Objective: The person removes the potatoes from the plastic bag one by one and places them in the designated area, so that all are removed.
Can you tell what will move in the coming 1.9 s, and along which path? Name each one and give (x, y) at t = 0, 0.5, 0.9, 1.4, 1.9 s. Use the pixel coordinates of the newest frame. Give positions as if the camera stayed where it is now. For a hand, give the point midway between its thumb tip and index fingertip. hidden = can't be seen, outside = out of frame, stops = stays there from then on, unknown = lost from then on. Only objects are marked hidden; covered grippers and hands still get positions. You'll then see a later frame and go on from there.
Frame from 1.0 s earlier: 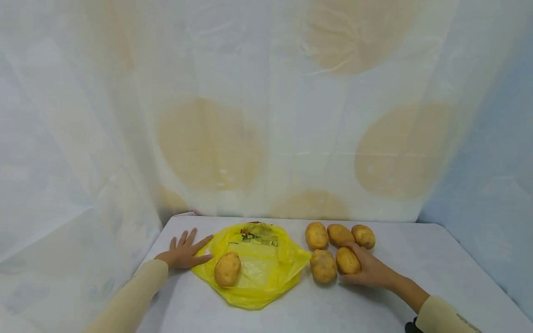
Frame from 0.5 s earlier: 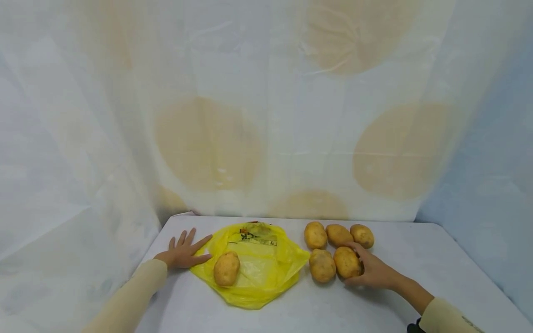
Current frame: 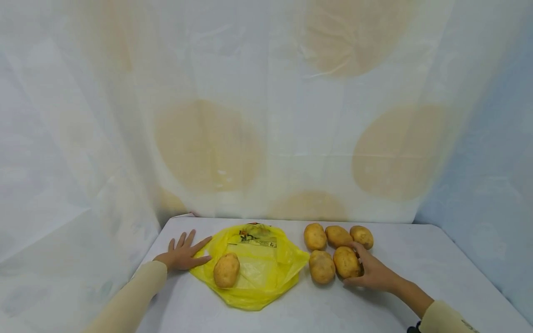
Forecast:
right hand: (345, 260) (372, 241) (390, 233) (386, 235) (371, 225)

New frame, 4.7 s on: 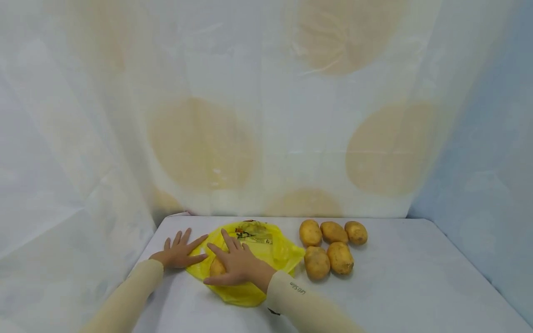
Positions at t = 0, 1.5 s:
large golden potato: (220, 268) (230, 276)
right hand: (207, 260) (221, 285)

